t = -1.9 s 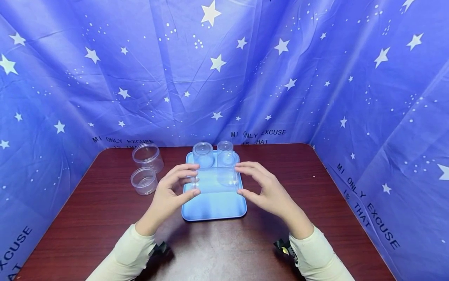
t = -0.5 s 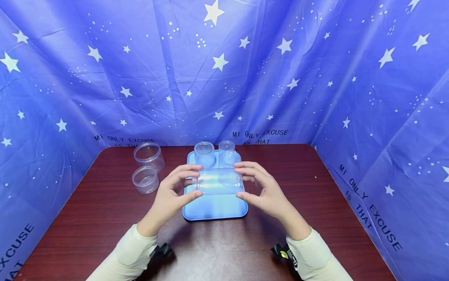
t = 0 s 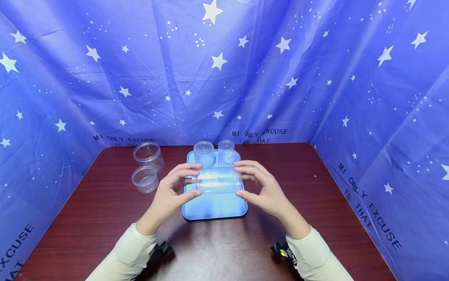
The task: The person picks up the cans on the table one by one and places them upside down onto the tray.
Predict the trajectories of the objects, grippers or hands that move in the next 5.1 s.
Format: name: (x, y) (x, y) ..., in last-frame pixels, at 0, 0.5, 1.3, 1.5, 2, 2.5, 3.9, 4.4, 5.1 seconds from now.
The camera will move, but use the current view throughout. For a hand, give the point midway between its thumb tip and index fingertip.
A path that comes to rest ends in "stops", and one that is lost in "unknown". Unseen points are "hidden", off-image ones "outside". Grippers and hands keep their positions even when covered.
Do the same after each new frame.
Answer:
tall narrow clear plastic can: (219, 180) (218, 179) (217, 173) (219, 166) (216, 154) (208, 148) (203, 151) (201, 156) (201, 165)
left hand: (204, 186) (202, 185) (196, 179) (194, 179) (197, 186) (210, 196) (223, 216) stops
right hand: (242, 183) (243, 182) (243, 173) (244, 167) (238, 151) (225, 143) (207, 145) (203, 151) (201, 159)

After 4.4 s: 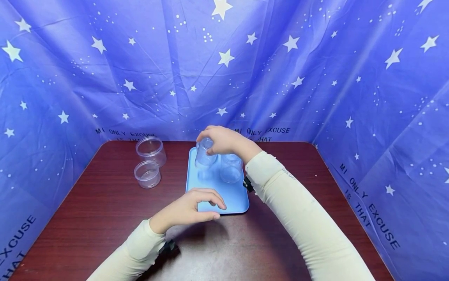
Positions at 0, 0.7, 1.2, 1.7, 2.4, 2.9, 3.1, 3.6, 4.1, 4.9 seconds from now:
tall narrow clear plastic can: (206, 153) (205, 162) stops
right hand: (207, 148) (205, 155) (205, 158) (206, 159) (204, 158) (203, 158) (204, 157) (205, 152) (212, 150) (221, 149)

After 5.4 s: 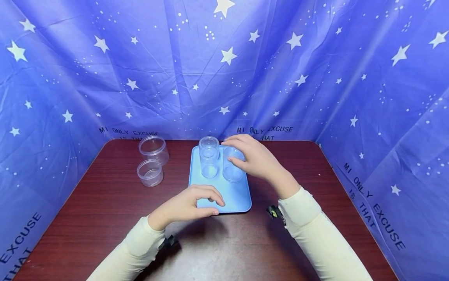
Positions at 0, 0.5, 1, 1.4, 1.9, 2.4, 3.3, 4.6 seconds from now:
right hand: (232, 152) (242, 159) (247, 168) (249, 172) (255, 168) (259, 166) (261, 166) (252, 175)

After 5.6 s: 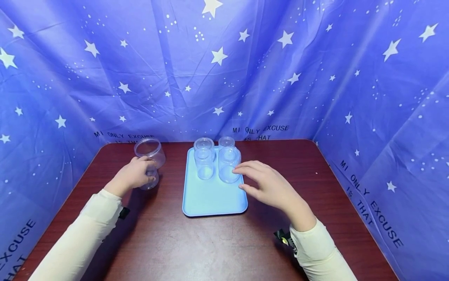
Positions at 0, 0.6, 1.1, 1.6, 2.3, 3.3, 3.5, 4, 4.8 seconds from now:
short clear plastic can: (147, 176) (147, 177) (147, 178) (148, 176) (152, 171) (156, 161) (158, 159) (166, 157) (183, 161)
left hand: (162, 174) (161, 175) (161, 176) (161, 173) (162, 167) (165, 158) (165, 156) (171, 155) (184, 160)

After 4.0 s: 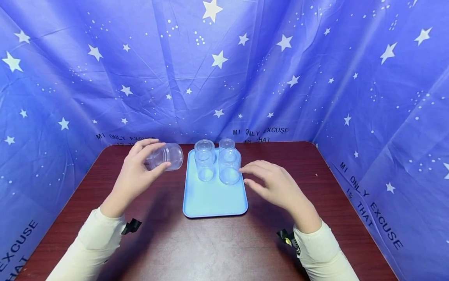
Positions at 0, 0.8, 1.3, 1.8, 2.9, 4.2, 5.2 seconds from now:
short clear plastic can: (167, 157) (183, 161) (191, 165) (196, 167) (204, 174) (211, 180) (213, 181)
left hand: (172, 156) (184, 161) (190, 165) (193, 169) (202, 176) (209, 181) (210, 183)
right hand: (248, 176) (248, 176) (248, 176) (248, 176) (242, 177) (228, 182) (227, 184)

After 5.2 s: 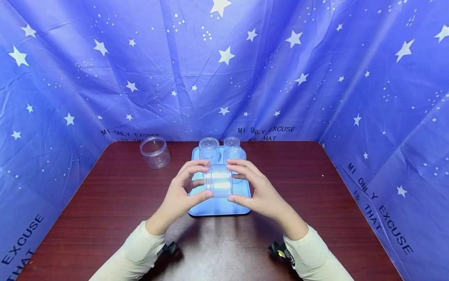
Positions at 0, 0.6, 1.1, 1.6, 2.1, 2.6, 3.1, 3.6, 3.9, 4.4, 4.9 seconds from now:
short clear plastic can: (218, 181) (218, 182) (218, 182) (219, 181) (220, 181) (222, 180) (224, 178) (229, 177) (233, 180) (235, 183) (234, 185)

